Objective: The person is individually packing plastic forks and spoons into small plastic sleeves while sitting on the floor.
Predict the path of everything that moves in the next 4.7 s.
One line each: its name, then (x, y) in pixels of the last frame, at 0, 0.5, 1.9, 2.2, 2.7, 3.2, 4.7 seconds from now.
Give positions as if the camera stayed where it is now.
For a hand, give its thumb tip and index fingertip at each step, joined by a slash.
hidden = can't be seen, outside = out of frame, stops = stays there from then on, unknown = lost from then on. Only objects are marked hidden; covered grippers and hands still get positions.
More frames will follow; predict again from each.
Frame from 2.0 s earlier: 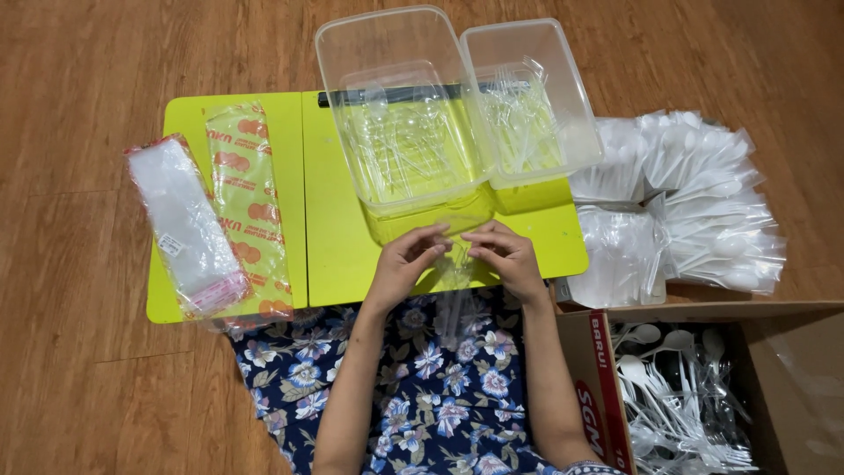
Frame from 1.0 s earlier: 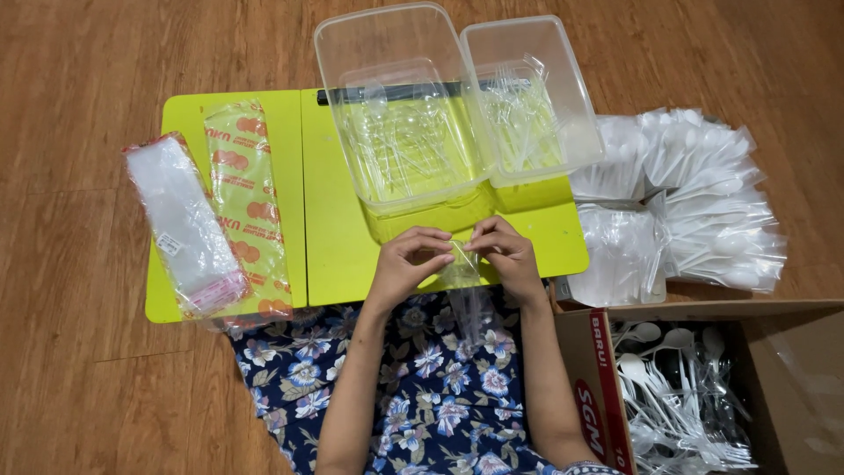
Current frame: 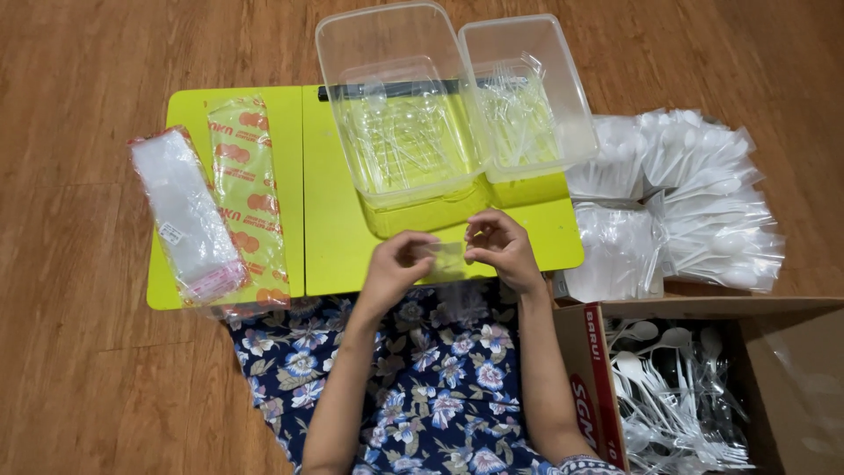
clear sleeve packed with cutlery: (455, 277) (312, 199) (306, 190) (300, 146) (294, 130) (300, 138) (300, 138)
left hand: (432, 264)/(435, 241) (306, 199)/(315, 201) (330, 216)/(318, 201) (334, 208)/(316, 171) (327, 170)/(322, 149) (258, 273)/(224, 248) (244, 302)/(240, 297)
right hand: (461, 255)/(469, 221) (475, 238)/(478, 221) (331, 204)/(326, 198) (325, 175)/(327, 154) (328, 175)/(318, 149) (269, 259)/(258, 243) (256, 276)/(250, 272)

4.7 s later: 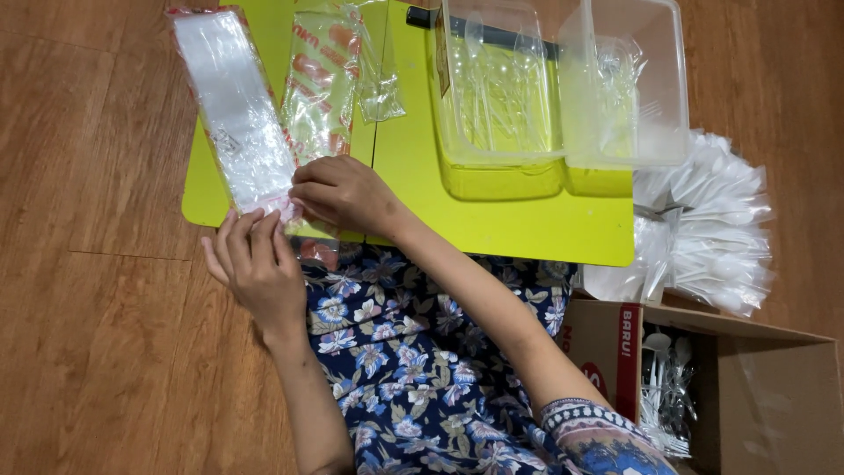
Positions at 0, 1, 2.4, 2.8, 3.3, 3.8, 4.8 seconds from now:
small clear plastic sleeve: hidden (473, 337) (509, 238) (515, 253) (512, 251) (512, 250) (519, 248)
clear plastic fork: hidden hidden (649, 90) (585, 199) (546, 217) (546, 223) (534, 229)
left hand: (280, 221)/(278, 215) (468, 295)/(473, 273) (524, 211)/(528, 180) (535, 218)/(534, 180) (526, 226)/(537, 197) (525, 227)/(531, 192) (526, 229)/(530, 190)
right hand: (296, 197)/(292, 191) (384, 213)/(377, 201) (647, 105)/(678, 80) (651, 170)/(628, 170) (576, 196)/(571, 202) (587, 200)/(580, 205) (557, 195)/(559, 182)

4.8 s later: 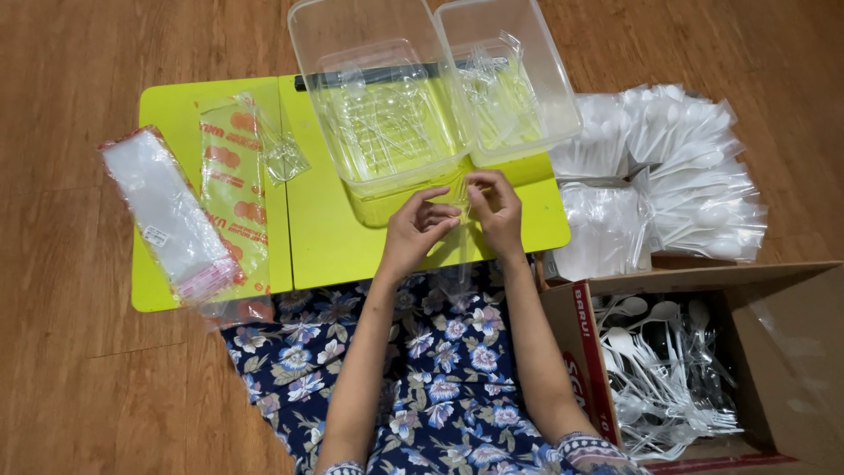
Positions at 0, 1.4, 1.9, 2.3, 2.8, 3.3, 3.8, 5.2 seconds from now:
small clear plastic sleeve: (458, 244) (456, 244) (454, 244) (458, 249) (466, 250) (474, 241) (470, 243) (450, 256)
clear plastic fork: (464, 222) (462, 241) (462, 235) (465, 243) (473, 243) (479, 231) (475, 241) (454, 258)
clear plastic spoon: hidden (411, 109) (482, 188) (484, 190) (483, 199) (483, 197) (471, 207) (456, 243)
right hand: (471, 184)/(469, 171) (427, 131)/(427, 129) (485, 176)/(499, 173) (480, 193)/(496, 180) (487, 194)/(504, 180) (490, 191)/(505, 178) (465, 204)/(468, 186) (469, 206)/(475, 184)

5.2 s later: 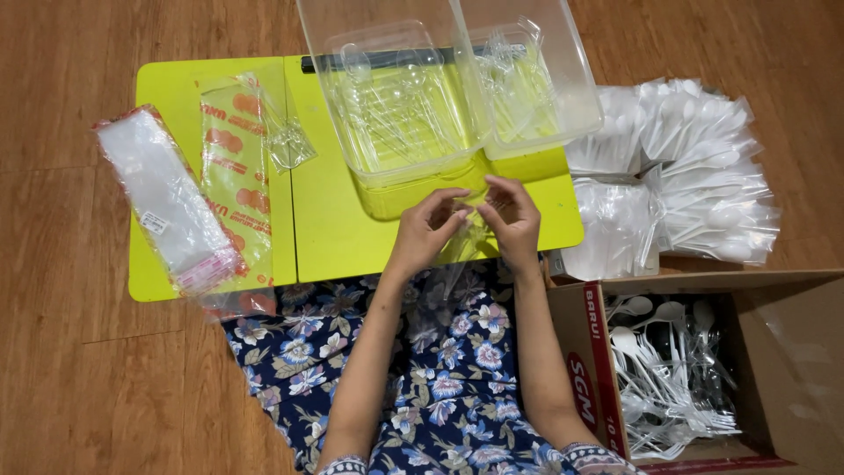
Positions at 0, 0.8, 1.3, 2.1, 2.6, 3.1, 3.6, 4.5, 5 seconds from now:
small clear plastic sleeve: (456, 253) (452, 263) (455, 265) (452, 270) (449, 277) (441, 282) (420, 287) (467, 263) (454, 283)
clear plastic fork: (460, 256) (453, 265) (455, 267) (453, 276) (449, 284) (441, 289) (417, 293) (462, 270) (450, 289)
clear plastic spoon: (463, 240) (449, 263) (452, 266) (451, 276) (446, 284) (438, 289) (416, 293) (460, 270) (448, 289)
left hand: (464, 218)/(468, 192) (457, 212)/(460, 205) (453, 217)/(456, 212) (444, 209)/(446, 176) (443, 213)/(444, 180) (441, 215)/(440, 182) (445, 218)/(446, 183) (458, 319)/(459, 264) (438, 309)/(441, 274)
right hand: (478, 202)/(485, 179) (452, 224)/(461, 213) (466, 212)/(466, 210) (444, 226)/(451, 220) (450, 248)/(454, 233) (461, 247)/(468, 248) (449, 263)/(448, 260) (485, 261)/(476, 259) (478, 275)/(465, 275)

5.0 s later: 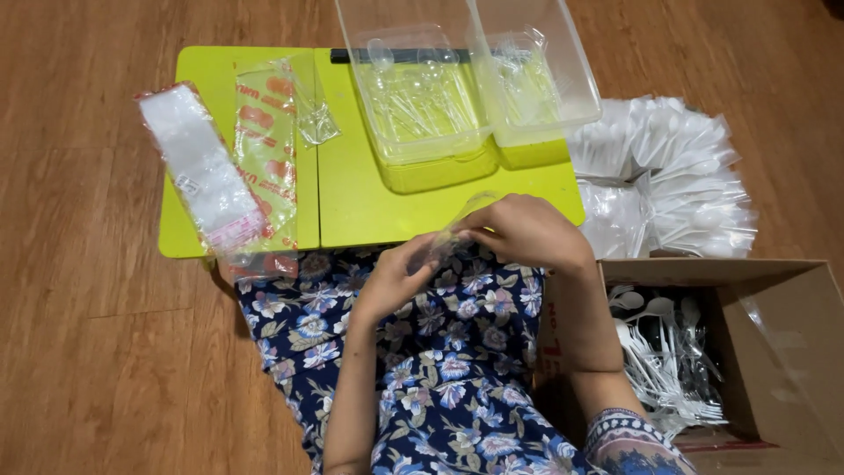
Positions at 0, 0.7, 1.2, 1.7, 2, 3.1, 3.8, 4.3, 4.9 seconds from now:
small clear plastic sleeve: (451, 240) (333, 161) (419, 221) (445, 217) (454, 216) (453, 230) (464, 228) (456, 237) (454, 237)
clear plastic fork: (447, 245) (328, 160) (425, 224) (448, 224) (455, 228) (455, 237) (466, 235) (458, 240) (455, 238)
clear plastic spoon: (446, 245) (328, 160) (421, 227) (446, 226) (453, 231) (453, 239) (464, 238) (455, 242) (452, 240)
left hand: (435, 267)/(439, 236) (344, 237)/(295, 208) (404, 192)/(395, 183) (443, 195)/(433, 192) (444, 193)/(440, 184) (437, 203)/(443, 194) (446, 212)/(449, 194) (438, 210)/(444, 199) (433, 204)/(445, 198)
right hand: (474, 227)/(461, 231) (391, 199)/(375, 169) (435, 204)/(454, 140) (464, 181)/(462, 174) (469, 192)/(470, 187) (468, 208)/(470, 200) (470, 206)/(468, 199) (472, 209)/(471, 199) (474, 206)/(469, 211)

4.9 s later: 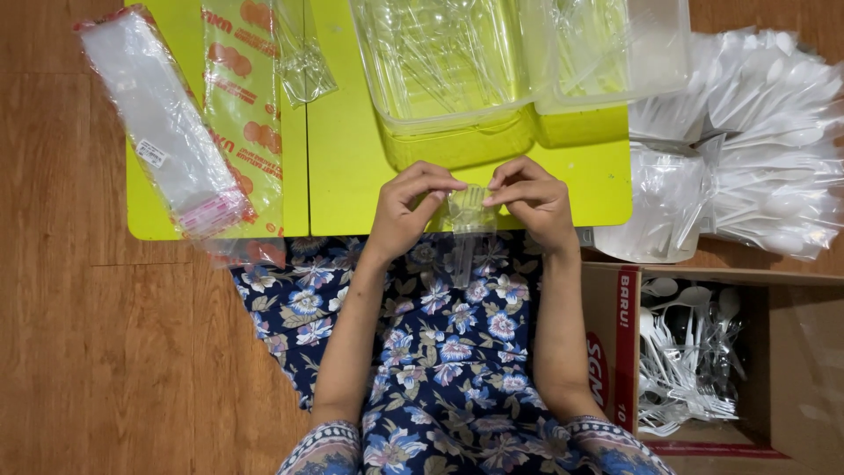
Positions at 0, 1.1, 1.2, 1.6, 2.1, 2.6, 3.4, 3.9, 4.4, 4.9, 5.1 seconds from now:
small clear plastic sleeve: (467, 234) (454, 254) (454, 258) (457, 264) (459, 260) (453, 269) (266, 46) (300, 21) (300, 23) (308, 14) (308, 14)
clear plastic fork: (468, 235) (453, 257) (454, 261) (457, 267) (459, 262) (454, 272) (266, 46) (302, 20) (300, 23) (308, 14) (308, 14)
clear plastic spoon: (464, 237) (450, 259) (451, 262) (455, 268) (457, 263) (451, 274) (266, 46) (302, 20) (300, 23) (308, 14) (308, 14)
left hand: (445, 191)/(460, 186) (464, 210)/(460, 180) (464, 212)/(462, 182) (461, 202)/(462, 192) (469, 210)/(467, 192) (457, 227)/(460, 202) (280, 49)/(286, 54) (315, 80)/(323, 50) (342, 83)/(330, 40) (244, 243)/(218, 227) (243, 245)/(231, 229)
right hand: (496, 194)/(489, 201) (468, 215)/(462, 198) (469, 214)/(461, 201) (467, 216)/(463, 204) (470, 214)/(467, 202) (465, 226)/(468, 218) (424, 324)/(429, 249) (405, 288)/(400, 256) (389, 278)/(376, 264) (286, 232)/(276, 222) (246, 222)/(233, 207)

